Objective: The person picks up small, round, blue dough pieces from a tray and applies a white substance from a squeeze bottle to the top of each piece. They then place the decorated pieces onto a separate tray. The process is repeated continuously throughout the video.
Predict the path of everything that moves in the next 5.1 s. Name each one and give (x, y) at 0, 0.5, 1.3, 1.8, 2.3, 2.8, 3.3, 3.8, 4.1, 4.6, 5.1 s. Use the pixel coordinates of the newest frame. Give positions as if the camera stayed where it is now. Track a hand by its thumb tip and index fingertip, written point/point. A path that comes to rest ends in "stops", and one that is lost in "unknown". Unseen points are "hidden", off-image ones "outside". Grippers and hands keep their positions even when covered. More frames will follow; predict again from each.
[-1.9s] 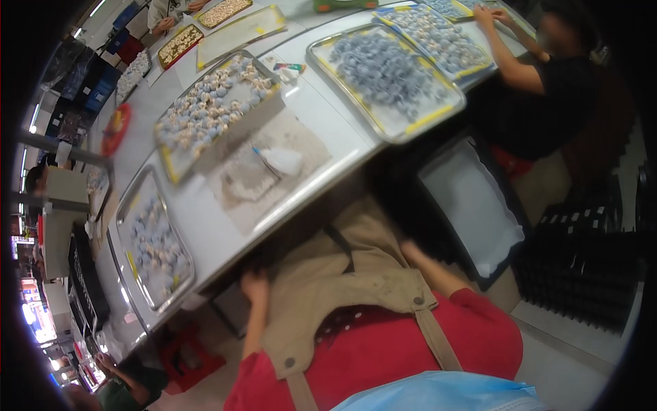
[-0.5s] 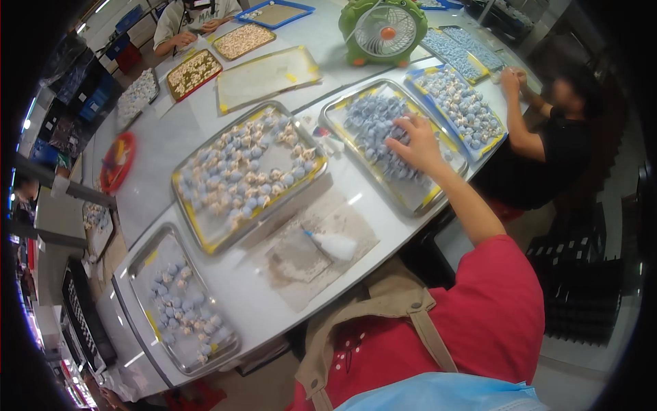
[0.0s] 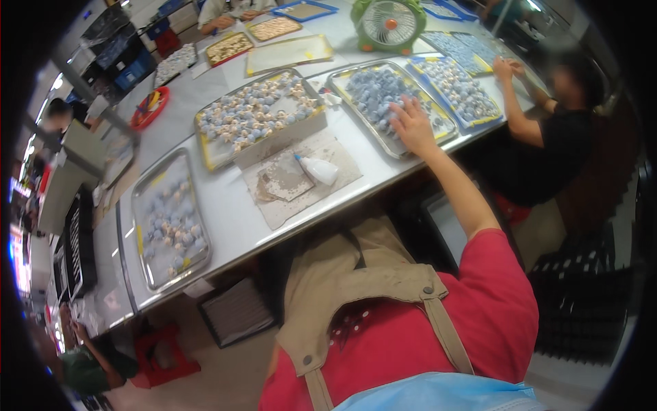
white squeeze bottle with blue nozzle: (319, 170) (319, 170) (331, 162) (333, 162) (336, 161) (336, 160) (344, 155) (355, 167) (350, 174) (344, 180) (341, 182)
small round blue and cream piece: hidden hidden hidden hidden hidden hidden (293, 184) (315, 207) (315, 209) (317, 212) (318, 214)
left hand: (269, 299)/(273, 300) (271, 276)/(265, 275) (207, 245)/(205, 240) (212, 244)/(206, 240) (234, 138)/(232, 126) (237, 130)/(234, 120) (281, 187)/(290, 176) (318, 210)/(314, 199) (320, 215)/(312, 202) (324, 219)/(314, 205) (325, 221)/(316, 205)
right hand: (393, 120)/(395, 106) (336, 170)/(336, 145) (339, 169)/(339, 157) (340, 171)/(339, 157) (339, 170)/(339, 157) (338, 171)/(339, 157) (346, 163)/(346, 152) (359, 174)/(360, 162) (353, 186)/(358, 167) (343, 196)/(352, 173) (340, 199)/(349, 176)

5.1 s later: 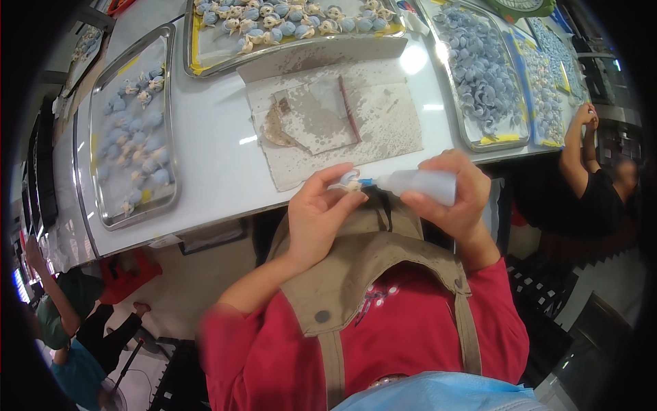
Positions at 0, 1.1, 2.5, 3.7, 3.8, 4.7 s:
white squeeze bottle with blue nozzle: (422, 185) (431, 180) (394, 114) (401, 100) stops
small round blue and cream piece: (351, 182) (351, 181) (341, 177) (362, 178) (361, 179) (364, 190)
left hand: (358, 198)/(349, 166) (355, 191)/(346, 165) (345, 188)/(337, 161) (370, 197)/(361, 159) (365, 198)/(359, 164) (362, 204)/(362, 179)
right hand: (401, 195)/(428, 167) (413, 185)/(438, 164) (411, 98)/(412, 95) (382, 192)/(384, 177) (379, 191)/(381, 177) (381, 202)/(381, 193)

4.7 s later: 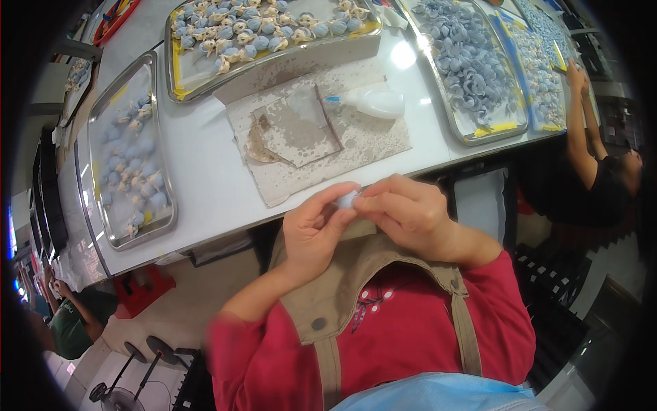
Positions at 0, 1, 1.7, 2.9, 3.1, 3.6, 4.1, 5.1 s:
white squeeze bottle with blue nozzle: (377, 103) (377, 103) (377, 103) (377, 103) (374, 100) (407, 152) (401, 195) (403, 189)
small round blue and cream piece: (348, 199) (354, 217) (348, 212) hidden hidden hidden hidden hidden
small round blue and cream piece: hidden hidden hidden (193, 67) (261, 156) (325, 191) (327, 197) hidden
small blue shell cap: (347, 201) (351, 220) (347, 214) hidden hidden hidden hidden hidden
left hand: (348, 212)/(348, 188) (352, 231)/(353, 204) (352, 225)/(349, 199) (207, 73)/(194, 52) (267, 166)/(256, 136) (332, 205)/(322, 177) (339, 211)/(325, 180) unknown
right hand: (366, 210)/(364, 202) (356, 233)/(335, 199) (359, 216)/(331, 184) (406, 104)/(408, 91) (391, 109)/(398, 88) (405, 162)/(414, 137) (387, 205)/(410, 173) (387, 193)/(412, 169)

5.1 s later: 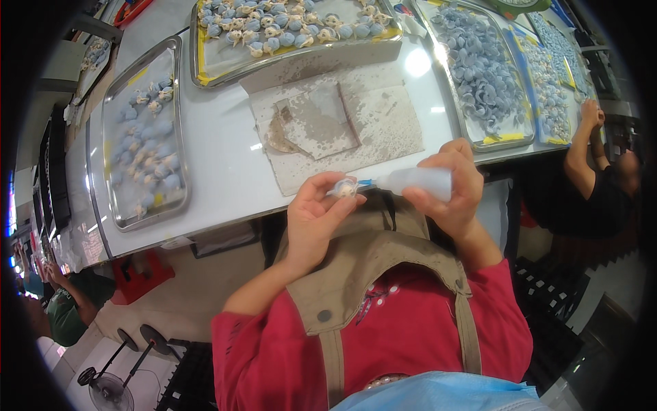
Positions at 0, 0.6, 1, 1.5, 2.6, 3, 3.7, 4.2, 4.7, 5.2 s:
white squeeze bottle with blue nozzle: (419, 183) (406, 121) (394, 103) stops
small round blue and cream piece: hidden (337, 184) (341, 183) (355, 170) (356, 184) (368, 197) (358, 198) (358, 199) (344, 171) (196, 171)
small blue shell cap: hidden hidden hidden (431, 82) (361, 182) (369, 198) (356, 200) (356, 201) (342, 168) (196, 169)
right hand: (401, 189)/(426, 168) (408, 115)/(410, 114) (456, 55)/(457, 55) (435, 88)/(435, 85) (378, 193)/(378, 178) (377, 212)/(358, 174) (368, 213)/(350, 178) (370, 203)/(349, 174) (358, 164)/(342, 154) (395, 136)/(390, 123)

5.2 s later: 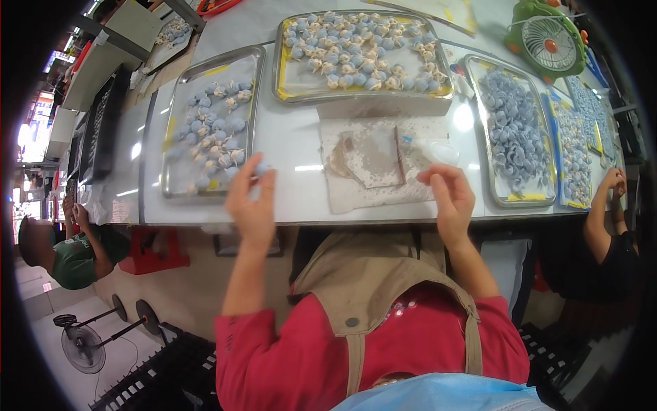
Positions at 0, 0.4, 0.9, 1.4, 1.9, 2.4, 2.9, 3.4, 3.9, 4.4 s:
white squeeze bottle with blue nozzle: (438, 152) (438, 152) (441, 152) (445, 167) (456, 211) (452, 223) (448, 222) (454, 220) (454, 207) (432, 166)
small round blue and cream piece: hidden hidden (323, 69) (389, 213) (381, 209) (385, 213) (385, 214) (385, 213) (378, 209) hidden
left hand: (268, 174)/(257, 157) (295, 99)/(297, 87) (329, 80)/(324, 68) (380, 218)/(385, 198) (385, 216)/(383, 195) (387, 225)/(385, 200) (388, 226)/(386, 201) (385, 223)/(382, 200) (377, 217)/(374, 196) unknown
right hand: (435, 180)/(433, 168) (449, 176)/(449, 168) (451, 158)/(458, 143) (439, 173)/(448, 161) (453, 215)/(463, 201) (436, 229)/(458, 212) (433, 228)/(454, 211) (440, 224)/(458, 210) (445, 207)/(458, 194) (475, 164)/(478, 163)

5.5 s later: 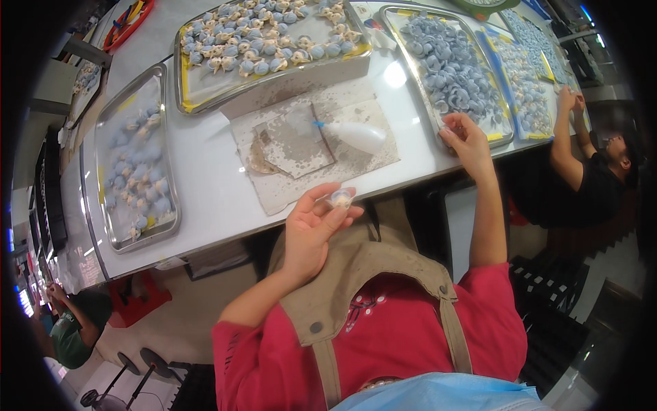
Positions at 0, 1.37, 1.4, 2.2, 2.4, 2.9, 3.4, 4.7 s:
small round blue and cream piece: (341, 199) (340, 208) (340, 209) (339, 217) (335, 217) (330, 214) (307, 212) hidden
small blue shell cap: (445, 126) (342, 208) (342, 209) (339, 220) (335, 219) (330, 216) (305, 215) hidden
left hand: (342, 210)/(335, 184) (343, 222)/(341, 194) (343, 222)/(340, 195) (343, 231)/(337, 200) (339, 229)/(333, 201) (336, 227)/(330, 200) (317, 234)/(306, 199) (281, 185)/(264, 152)
right hand: (443, 130)/(445, 125) (361, 218)/(360, 210) (361, 217)/(360, 210) (366, 235)/(359, 225) (364, 237)/(358, 226) (357, 229)/(352, 223) (335, 225)/(327, 218) (364, 151)/(375, 134)

